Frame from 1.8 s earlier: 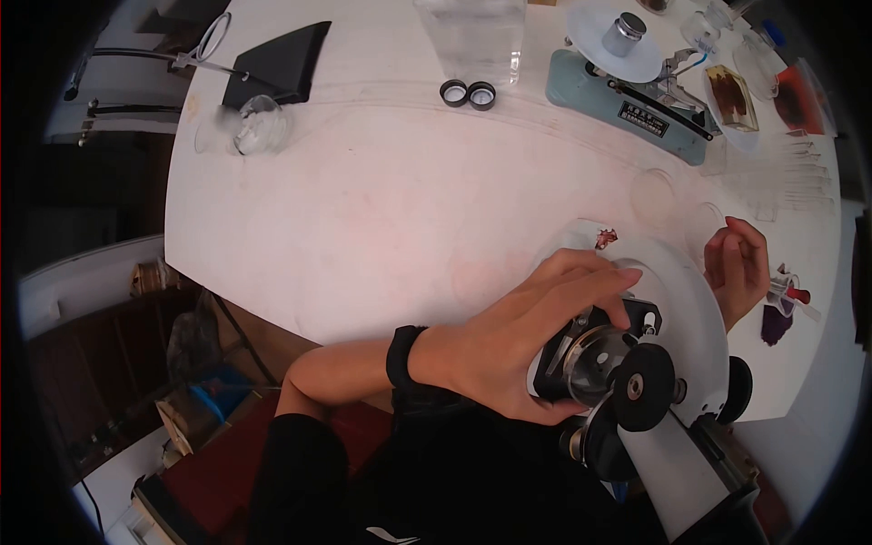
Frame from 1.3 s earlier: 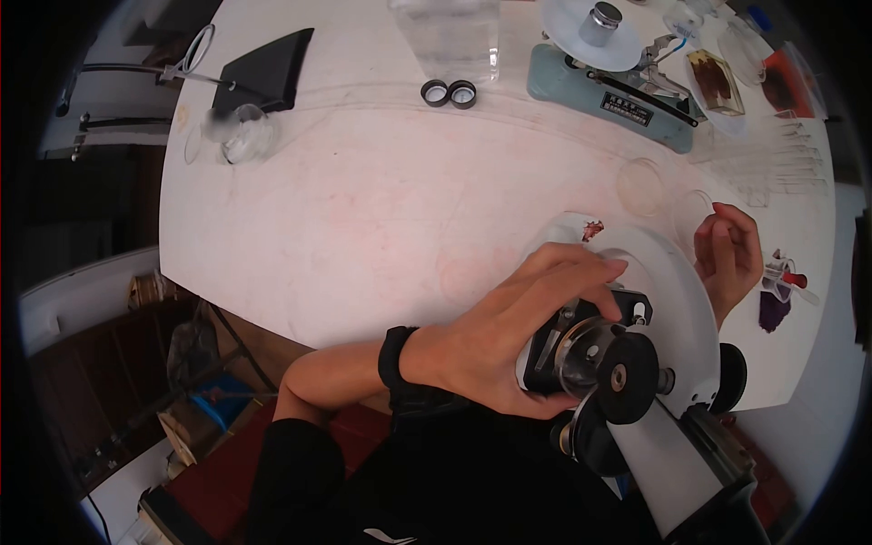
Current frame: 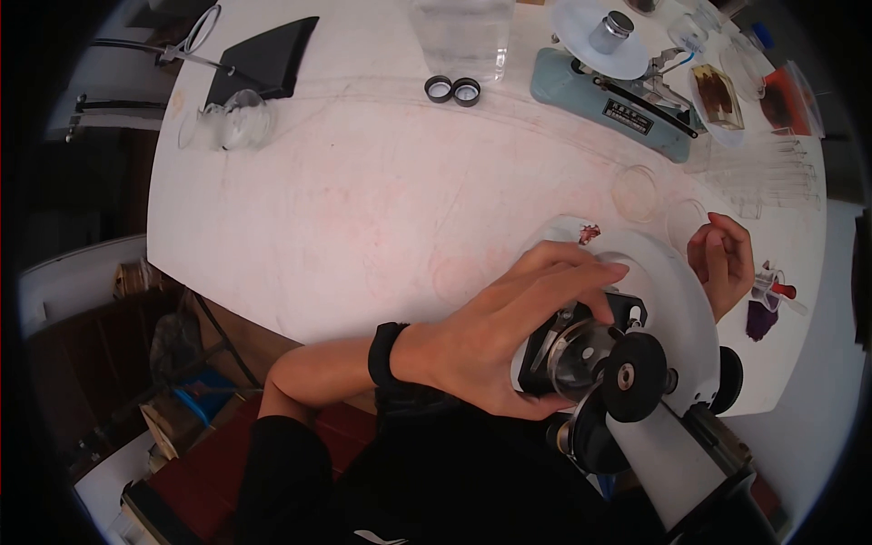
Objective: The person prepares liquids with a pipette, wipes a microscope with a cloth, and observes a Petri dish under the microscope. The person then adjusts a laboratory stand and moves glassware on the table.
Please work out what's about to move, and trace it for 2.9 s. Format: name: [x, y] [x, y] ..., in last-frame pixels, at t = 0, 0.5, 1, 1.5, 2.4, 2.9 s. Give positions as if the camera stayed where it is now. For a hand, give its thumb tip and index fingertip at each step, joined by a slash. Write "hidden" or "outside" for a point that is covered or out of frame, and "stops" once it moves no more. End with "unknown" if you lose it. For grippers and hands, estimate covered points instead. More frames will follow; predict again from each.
small clear glass Petri dish: [586, 361] [574, 365] [566, 362] [564, 364] [540, 368] [564, 368]
left hand: [569, 404]/[622, 265] [571, 390]/[618, 270] [564, 388]/[604, 285] [561, 390]/[598, 302] [533, 364]/[526, 339] [530, 365]/[540, 341]
right hand: [715, 231]/[712, 214] [714, 231]/[712, 213] [715, 241]/[725, 219] [691, 261]/[717, 231] [652, 394]/[687, 326] [648, 360]/[687, 324]

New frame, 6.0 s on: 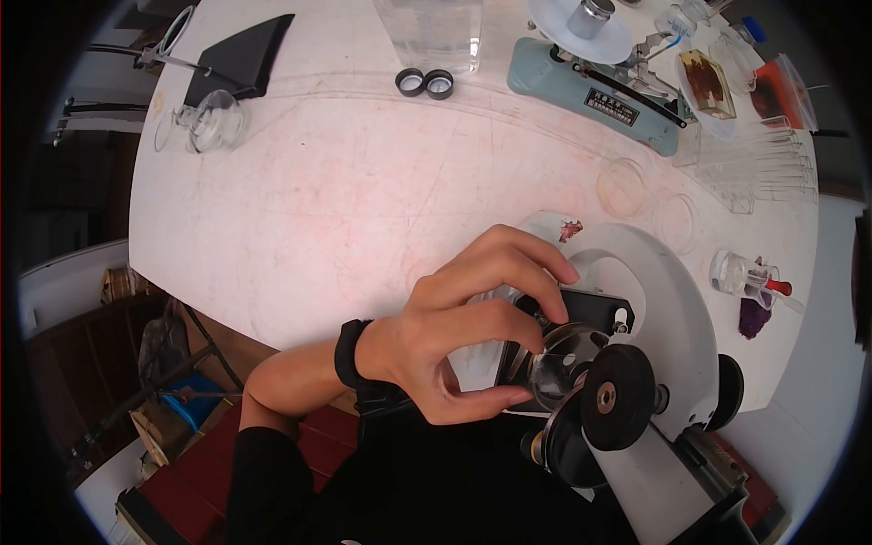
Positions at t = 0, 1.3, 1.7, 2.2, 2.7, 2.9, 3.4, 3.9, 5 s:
right hand: [630, 385]/[639, 363] [627, 366]/[634, 355] [633, 395]/[638, 366] unknown

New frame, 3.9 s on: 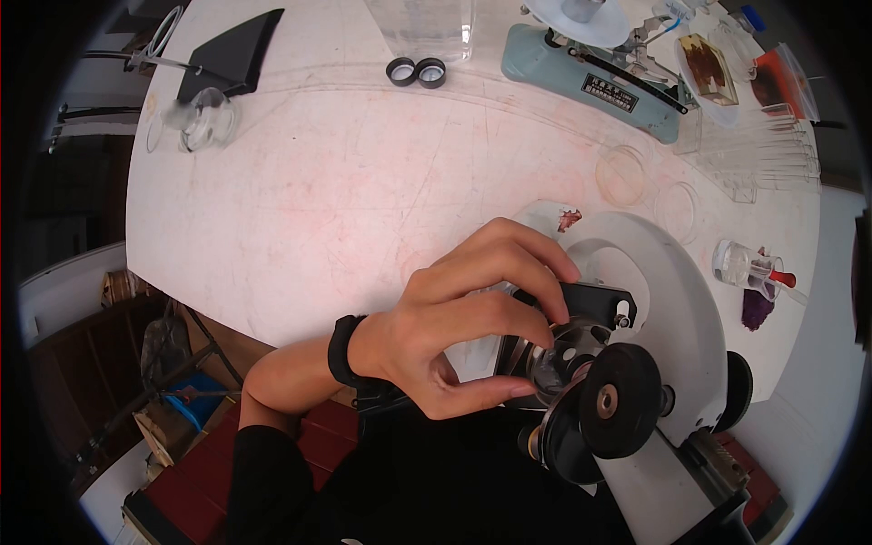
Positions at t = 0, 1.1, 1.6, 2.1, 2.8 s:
right hand: [631, 368]/[638, 340] [629, 369]/[637, 341] [625, 374]/[638, 342] [630, 371]/[638, 342] [623, 342]/[629, 344]

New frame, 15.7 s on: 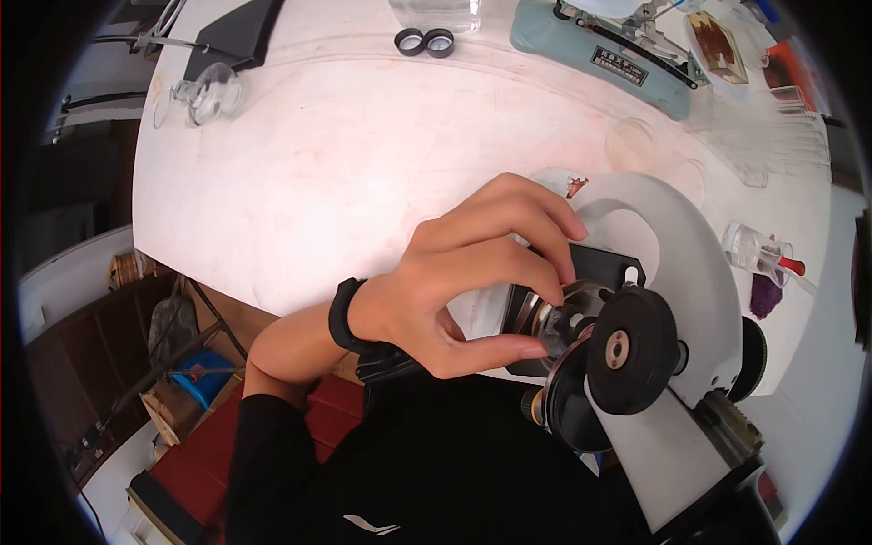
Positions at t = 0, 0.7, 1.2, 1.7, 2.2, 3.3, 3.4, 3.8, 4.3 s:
left hand: [541, 345]/[552, 297] [545, 369]/[552, 299] [543, 339]/[553, 304] [536, 343]/[556, 303] stops

